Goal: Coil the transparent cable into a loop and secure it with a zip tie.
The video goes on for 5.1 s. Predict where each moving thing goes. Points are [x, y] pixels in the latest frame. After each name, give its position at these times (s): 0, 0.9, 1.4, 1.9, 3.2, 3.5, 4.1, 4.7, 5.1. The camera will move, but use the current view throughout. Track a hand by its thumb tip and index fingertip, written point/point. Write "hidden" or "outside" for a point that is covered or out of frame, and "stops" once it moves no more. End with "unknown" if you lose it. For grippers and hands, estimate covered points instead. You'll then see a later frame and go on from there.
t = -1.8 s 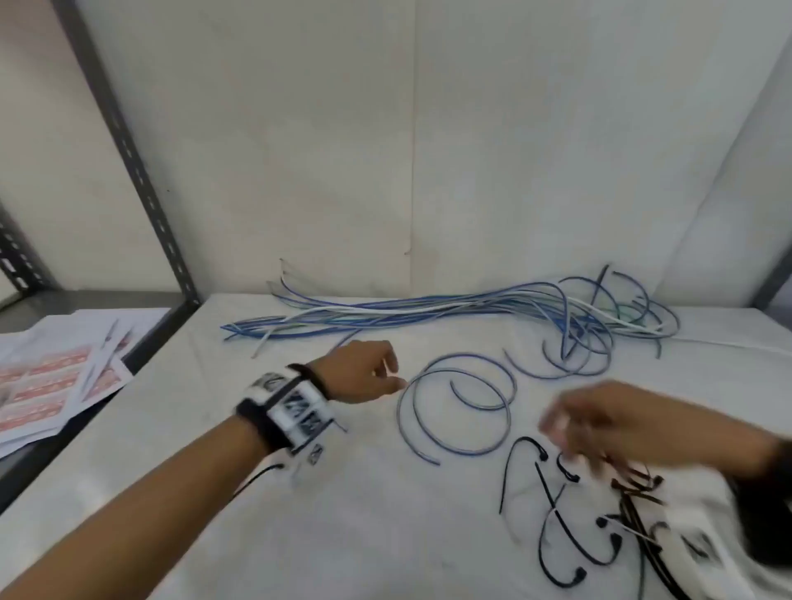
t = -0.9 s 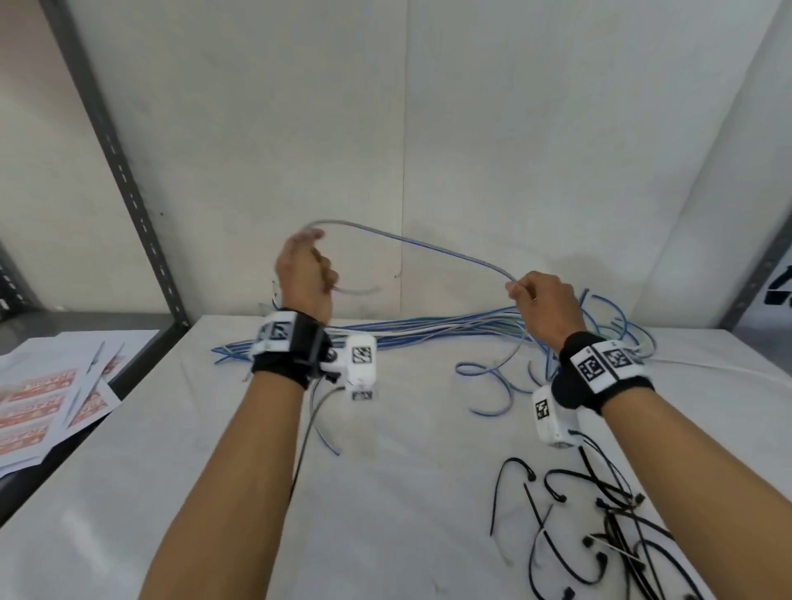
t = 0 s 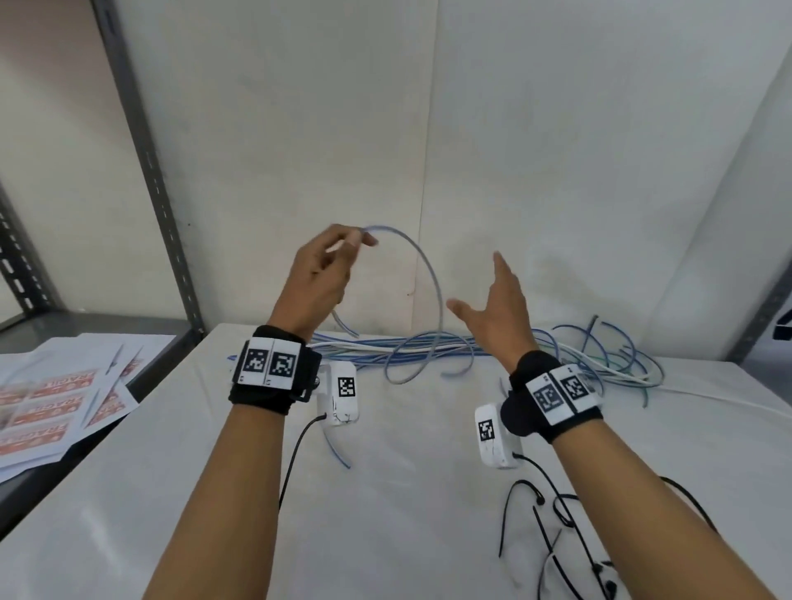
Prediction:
transparent cable with blue core: [433, 287] [400, 277] [431, 338] [422, 345] [410, 405] [409, 408] [399, 374] [400, 394] [405, 392]
left hand: [353, 232]/[369, 246] [333, 269]/[342, 281] [396, 311]/[404, 322] [380, 312]/[391, 321] [403, 384]/[404, 376] [405, 379]/[402, 374] [370, 330]/[370, 333] [392, 328]/[385, 364] [396, 334]/[375, 357]
right hand: [448, 299]/[495, 253] [399, 321]/[408, 313] [444, 328]/[467, 314] [429, 329]/[435, 318] [406, 379]/[411, 373] [407, 370]/[411, 368] [419, 347]/[422, 350] [410, 359]/[420, 359] [430, 337]/[434, 335]

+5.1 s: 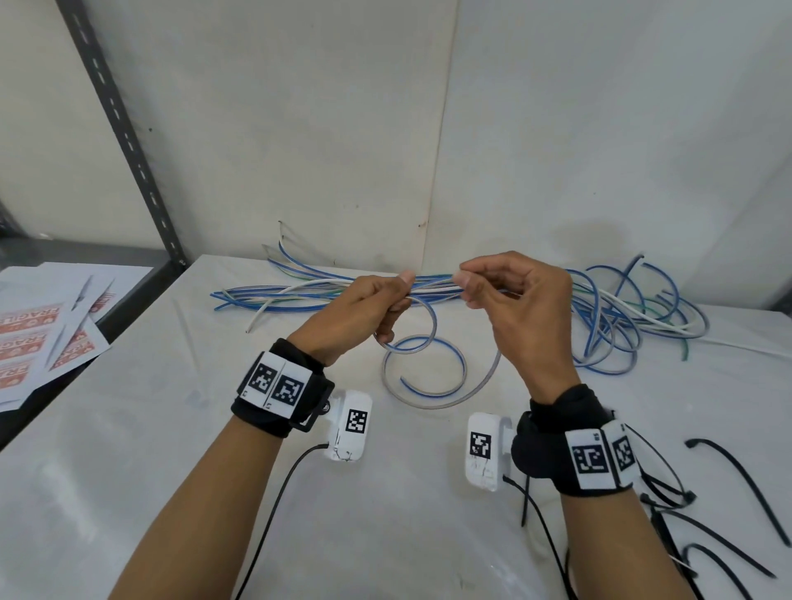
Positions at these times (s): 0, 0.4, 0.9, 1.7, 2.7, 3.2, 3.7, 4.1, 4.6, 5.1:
transparent cable with blue core: [422, 344] [412, 328] [410, 322] [416, 345] [409, 320] [410, 352] [400, 307] [408, 335] [401, 316] [419, 344]
left hand: [412, 272]/[385, 300] [387, 262]/[376, 299] [385, 243]/[368, 274] [410, 276]/[386, 304] [386, 256]/[379, 281] [405, 287]/[399, 318] [369, 250]/[368, 272] [401, 271]/[382, 292] [378, 245]/[359, 269] [408, 281]/[388, 301]
right hand: [456, 276]/[461, 273] [456, 276]/[459, 274] [427, 278]/[430, 268] [428, 294]/[425, 289] [426, 284]/[428, 279] [417, 308]/[409, 302] [421, 284]/[423, 270] [423, 295]/[416, 283] [429, 281]/[402, 310] [438, 291]/[417, 320]

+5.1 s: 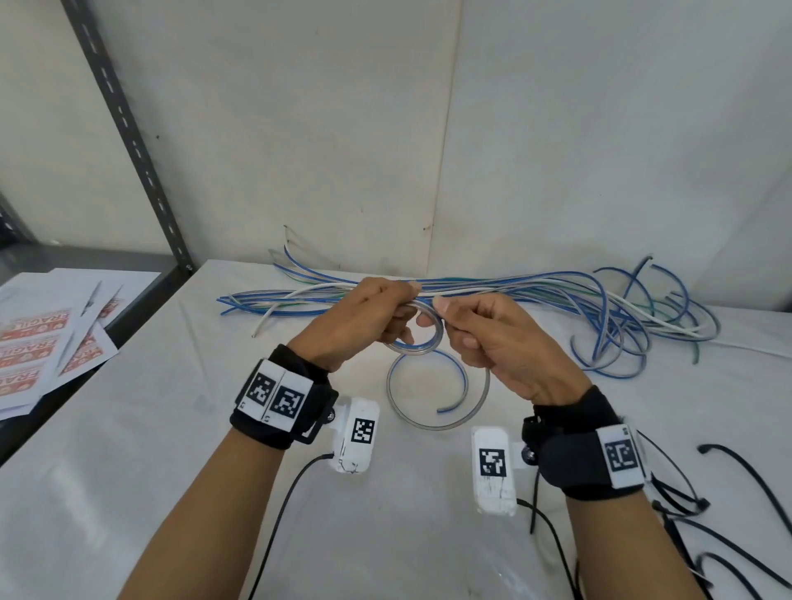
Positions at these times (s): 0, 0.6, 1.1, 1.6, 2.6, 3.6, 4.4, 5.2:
transparent cable with blue core: [424, 349] [417, 329] [420, 331] [415, 317] [414, 345] [425, 304] [420, 306] [422, 339]
left hand: [413, 285]/[393, 306] [414, 259]/[408, 290] [414, 258]/[410, 300] [405, 263]/[404, 291] [407, 276]/[395, 310] [407, 248]/[414, 282] [404, 248]/[407, 280] [399, 283]/[405, 317]
right hand: [443, 295]/[422, 325] [448, 286]/[422, 310] [440, 287]/[427, 300] [447, 277]/[434, 294] [435, 300]/[426, 318] [457, 267]/[443, 291] [476, 259]/[454, 268] [449, 298]/[429, 322]

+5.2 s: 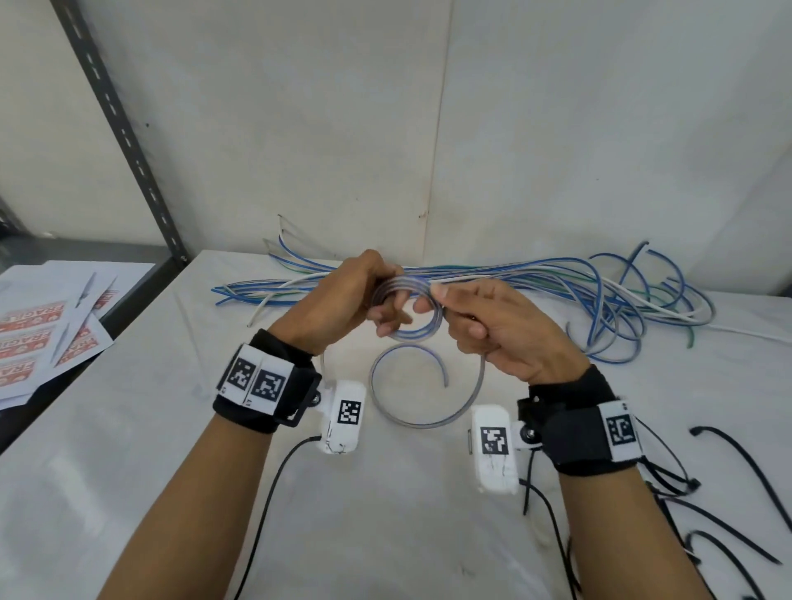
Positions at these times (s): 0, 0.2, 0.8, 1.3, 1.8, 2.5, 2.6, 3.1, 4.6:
transparent cable with blue core: [415, 324] [419, 339] [415, 305] [402, 284] [410, 318] [400, 271] [409, 276] [405, 269] [406, 286]
left hand: [391, 268]/[397, 303] [413, 277]/[399, 312] [406, 245]/[406, 285] [388, 226]/[400, 263] [395, 261]/[409, 304] [366, 216]/[388, 254] [388, 230]/[401, 266] [388, 227]/[397, 256] [391, 230]/[403, 270]
right hand: [441, 282]/[422, 307] [438, 291]/[423, 318] [431, 264]/[419, 267] [425, 260]/[423, 247] [421, 286]/[403, 265] [419, 268]/[430, 269] [434, 266]/[442, 265] [434, 263]/[439, 261] [433, 269]/[427, 255]

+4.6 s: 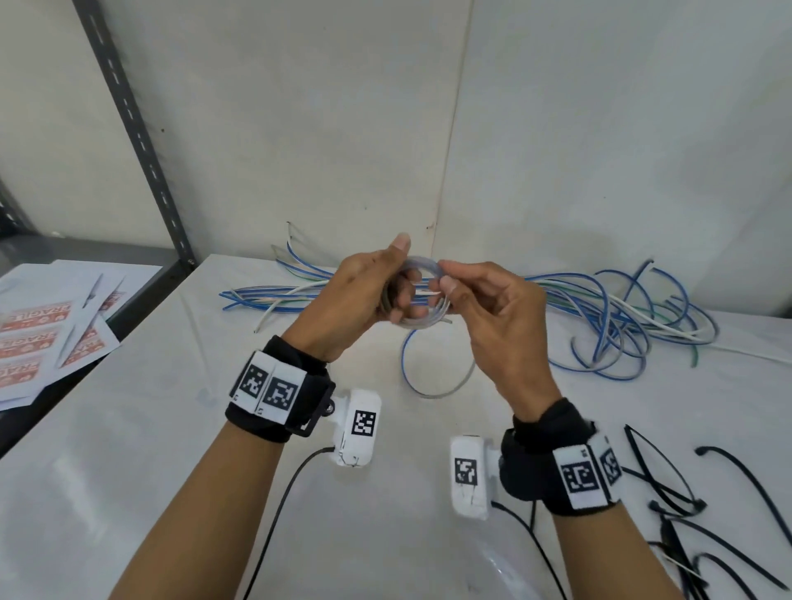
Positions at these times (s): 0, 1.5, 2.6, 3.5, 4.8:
transparent cable with blue core: [420, 298] [409, 299] [417, 272] [411, 266] [426, 268]
left hand: [406, 243]/[416, 283] [403, 244]/[400, 290] [394, 258]/[402, 264] [386, 254]/[394, 255] [399, 257]/[405, 251]
right hand: [446, 283]/[442, 268] [443, 283]/[444, 275] [456, 278]/[460, 272] [453, 279]/[455, 259] [456, 276]/[468, 253]

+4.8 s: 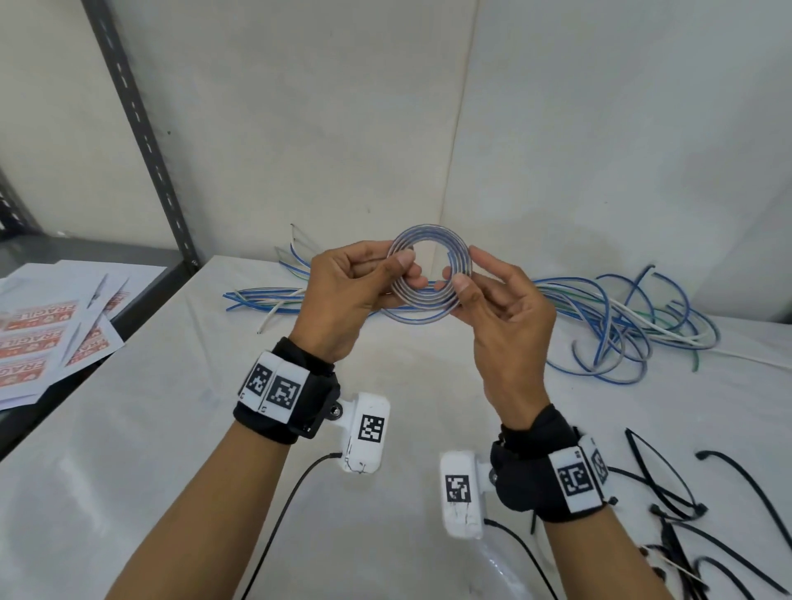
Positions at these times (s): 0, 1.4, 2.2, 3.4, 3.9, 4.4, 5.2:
transparent cable with blue core: [429, 271] [424, 276] [432, 261] [426, 336] [450, 373] [435, 352] [410, 333]
black zip tie: [533, 522] [533, 522] [533, 522] [533, 522] [542, 502] [529, 460] [426, 336]
left hand: [403, 259]/[409, 254] [399, 271]/[405, 273] [404, 259]/[411, 261] [428, 285]/[429, 315] [465, 327]/[444, 360] [444, 305]/[426, 338] [422, 293]/[401, 329]
right hand: [459, 279]/[471, 257] [454, 286]/[468, 282] [460, 285]/[475, 272] [442, 317]/[436, 300] [533, 478]/[580, 466] [518, 438]/[529, 422] [443, 326]/[442, 334]

